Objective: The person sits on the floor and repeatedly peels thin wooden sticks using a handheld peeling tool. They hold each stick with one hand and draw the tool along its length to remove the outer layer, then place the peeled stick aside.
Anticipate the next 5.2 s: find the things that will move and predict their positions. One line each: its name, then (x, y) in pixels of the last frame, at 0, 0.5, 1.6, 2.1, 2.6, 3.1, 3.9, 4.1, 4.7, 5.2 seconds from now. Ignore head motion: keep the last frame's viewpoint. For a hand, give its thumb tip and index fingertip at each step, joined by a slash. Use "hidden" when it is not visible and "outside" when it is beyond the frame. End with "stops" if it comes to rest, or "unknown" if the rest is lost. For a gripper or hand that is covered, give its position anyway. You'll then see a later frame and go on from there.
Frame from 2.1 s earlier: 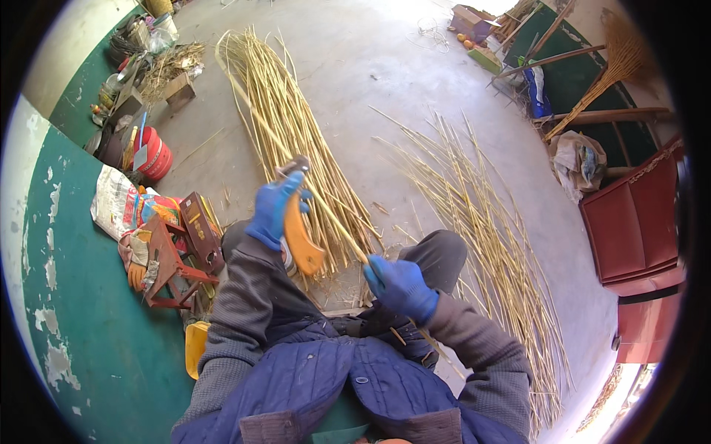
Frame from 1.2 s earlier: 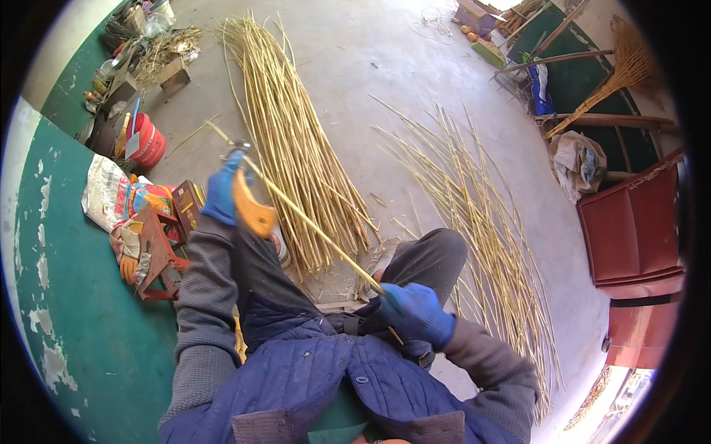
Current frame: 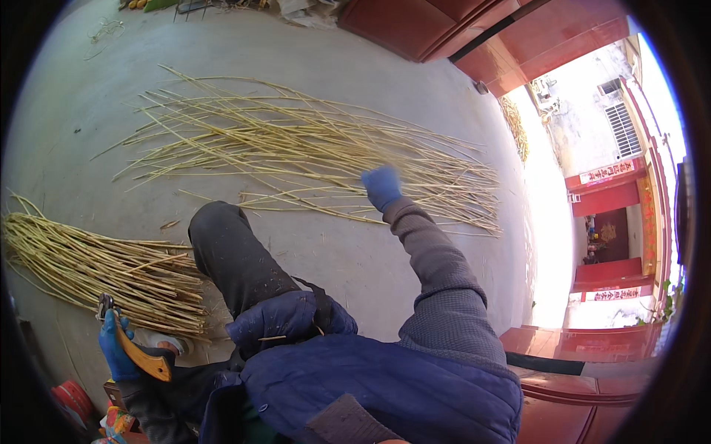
wooden-handled peeling tool: (124, 342) (124, 341) (98, 370) (104, 366) (111, 341) (123, 340) (199, 394) (202, 398) (199, 399) (206, 405)
thin wooden stick: hidden hidden hidden (72, 243) (147, 103) (141, 73) (57, 248) (61, 241) (69, 236) (73, 243)
left hand: (107, 311)/(113, 309) (100, 312)/(106, 308) (86, 360)/(92, 350) (77, 349)/(83, 338) (79, 321)/(85, 314) (95, 313)/(100, 308) (201, 377)/(195, 363) (201, 383)/(198, 369) (197, 381)/(192, 366) (210, 392)/(200, 377)
right hand: (368, 183)/(367, 183) (303, 183)/(305, 176) (166, 286)/(169, 278) (142, 235)/(146, 230) (390, 73)/(392, 72) (360, 155)/(367, 152) (119, 317)/(118, 314) (119, 312)/(118, 306) (129, 316)/(125, 312) (133, 322)/(124, 320)

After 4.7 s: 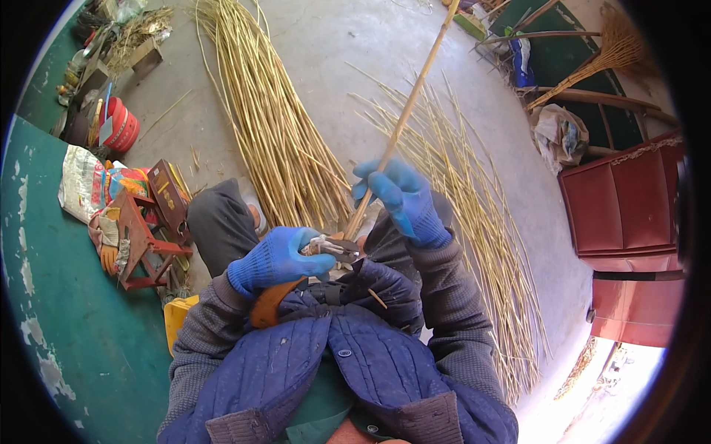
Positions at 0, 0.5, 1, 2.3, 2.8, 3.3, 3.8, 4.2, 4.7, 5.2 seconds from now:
wooden-handled peeling tool: (298, 273) (298, 282) (299, 284) (304, 272) (314, 216) (336, 197) (278, 145) (264, 152) (300, 183) (217, 159)
thin wooden stick: (413, 98) (431, 109) (443, 115) (473, 135) (431, 84) (358, 56) (294, 107) (301, 139) (322, 151) (295, 184)
left hand: (331, 264)/(327, 252) (327, 280)/(327, 265) (328, 280)/(326, 266) (328, 284)/(326, 258) (355, 215)/(349, 191) (366, 155)/(361, 145) (286, 94)/(287, 96) (263, 101)/(269, 102) (304, 133)/(306, 135) (210, 114)/(219, 122)
right hand: (376, 178)/(360, 171) (387, 186)/(369, 175) (392, 188)/(374, 175) (382, 227)/(366, 200) (434, 135)/(405, 114) (370, 186)/(373, 175) (416, 280)/(413, 260) (380, 262)/(376, 247) (356, 196)/(350, 186) (396, 280)/(384, 262)

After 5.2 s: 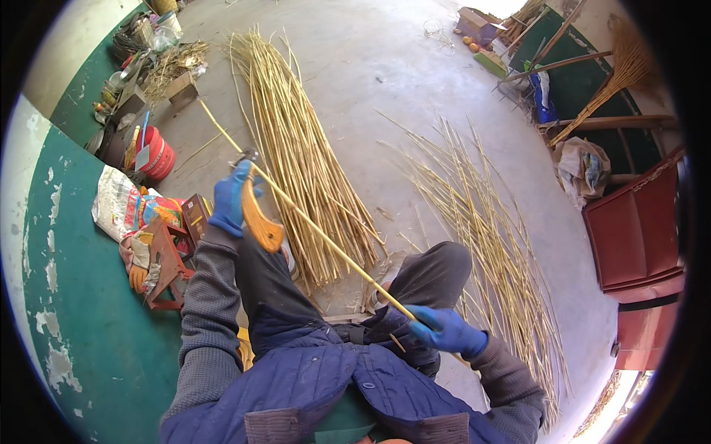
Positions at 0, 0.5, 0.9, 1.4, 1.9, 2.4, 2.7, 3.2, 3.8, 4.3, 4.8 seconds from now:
wooden-handled peeling tool: (251, 204) (247, 207) (230, 205) (282, 216) (289, 214) (283, 206) (266, 198) (252, 195) (262, 198) (272, 199) (297, 216)
thin wooden stick: (322, 234) (342, 267) (413, 284) (491, 297) (469, 331) hidden hidden hidden hidden hidden hidden
thin wooden stick: hidden hidden hidden hidden hidden hidden hidden hidden (301, 159) (399, 99) (524, 115)
left hand: (245, 162)/(253, 170) (242, 168)/(252, 174) (230, 170)/(238, 175) (300, 186)/(301, 190) (311, 189)/(312, 192) (292, 165)/(297, 174) (267, 158)/(275, 167) (247, 165)/(262, 176) (261, 165)/(273, 174) (269, 158)/(277, 168) (315, 179)/(318, 179)
right hand: (411, 326)/(401, 308) (395, 326)/(392, 313) (456, 317)/(455, 301) (494, 312)/(495, 311) (470, 340)/(469, 340) (511, 290)/(514, 288) (429, 197)/(431, 194) (338, 237)/(347, 240) (338, 222)/(344, 227) (513, 210)/(516, 211) (506, 260)/(500, 265)

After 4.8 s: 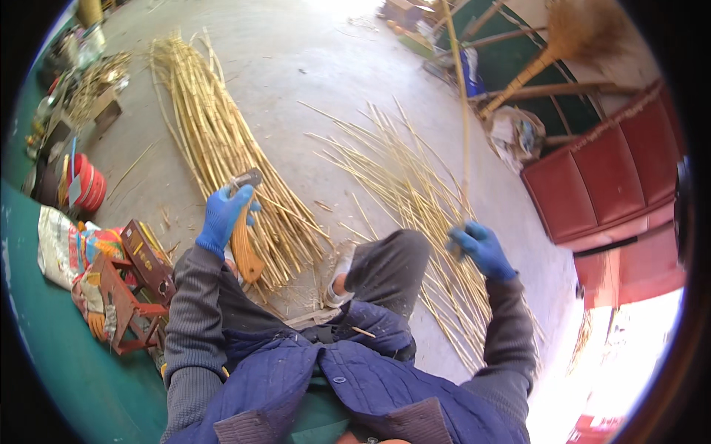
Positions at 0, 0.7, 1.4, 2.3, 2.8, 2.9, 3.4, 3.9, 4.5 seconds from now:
wooden-handled peeling tool: (240, 228) (301, 312) (302, 329) (244, 232) (280, 248) (273, 246) (232, 234) (220, 243) (225, 250)
thin wooden stick: (462, 94) (382, 145) (413, 172) (269, 209) (292, 210) (287, 211) (272, 218) (270, 232) (264, 246)
left hand: (252, 186)/(254, 184) (331, 310)/(314, 294) (337, 323)/(323, 309) (241, 183)/(247, 178) (280, 203)/(280, 202) (275, 204)/(277, 207) (232, 185)/(237, 193) (224, 194)/(227, 201) (224, 207)/(229, 211)
right hand: (459, 235)/(453, 241) (354, 211)/(356, 214) (419, 151)/(387, 152) (346, 304)/(346, 293) (342, 269)/(334, 255) (324, 261)/(320, 251) (370, 305)/(356, 284) (350, 304)/(343, 296) (327, 298)/(331, 294)

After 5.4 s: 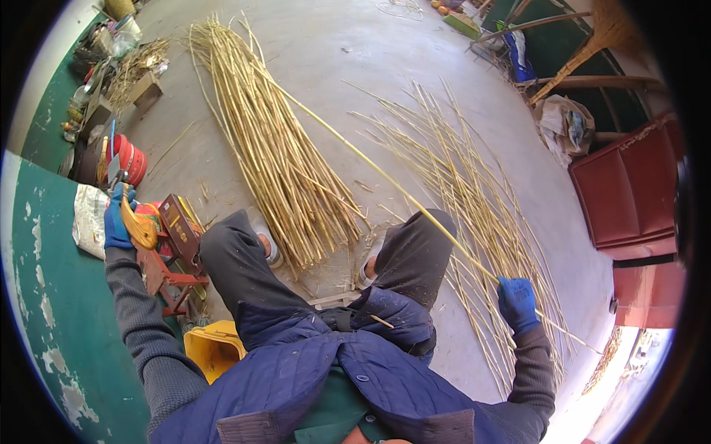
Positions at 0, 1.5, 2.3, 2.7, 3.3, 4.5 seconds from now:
wooden-handled peeling tool: (127, 213) (259, 200) (221, 179) (222, 184) (234, 184) (259, 184)
thin wooden stick: hidden hidden hidden hidden (263, 150) (577, 150)
left hand: (118, 186)/(128, 187) (267, 167)/(263, 167) (219, 154)/(228, 163) (220, 157)/(225, 165) (228, 146)/(234, 148) (261, 147)/(259, 146)
right hand: (500, 289)/(500, 286) (469, 225)/(475, 223) (302, 214)/(311, 215) (298, 200)/(302, 204) (336, 203)/(335, 205) (580, 357)/(581, 355)

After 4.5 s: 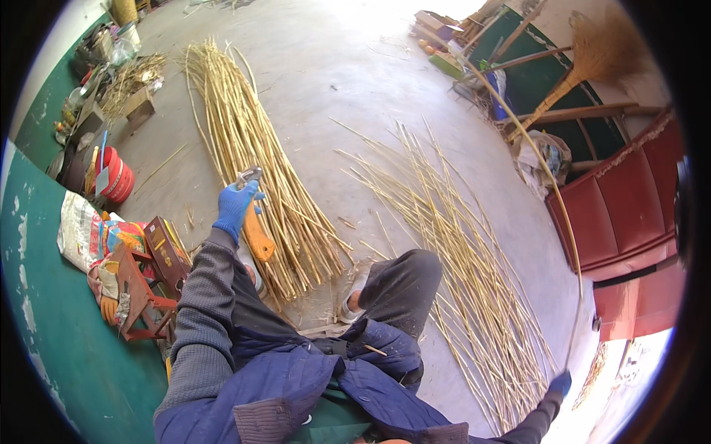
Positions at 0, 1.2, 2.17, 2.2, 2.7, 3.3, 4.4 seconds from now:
wooden-handled peeling tool: (250, 216) (304, 324) (294, 291) (296, 287) (209, 210) (257, 239) (224, 233)
thin wooden stick: (552, 183) (372, 171) (311, 167) (309, 165) (279, 227) (287, 232) (295, 266)
left hand: (255, 180)/(251, 179) (330, 322)/(315, 305) (315, 259)/(314, 247) (316, 254)/(316, 243) (203, 168)/(208, 170) (250, 196)/(259, 189) (218, 193)/(225, 196)
right hand: (565, 373)/(565, 371) (333, 256)/(343, 264) (329, 271)/(327, 262) (323, 279)/(324, 270) (426, 362)/(422, 352) (358, 316)/(360, 311) (350, 313)/(350, 309)

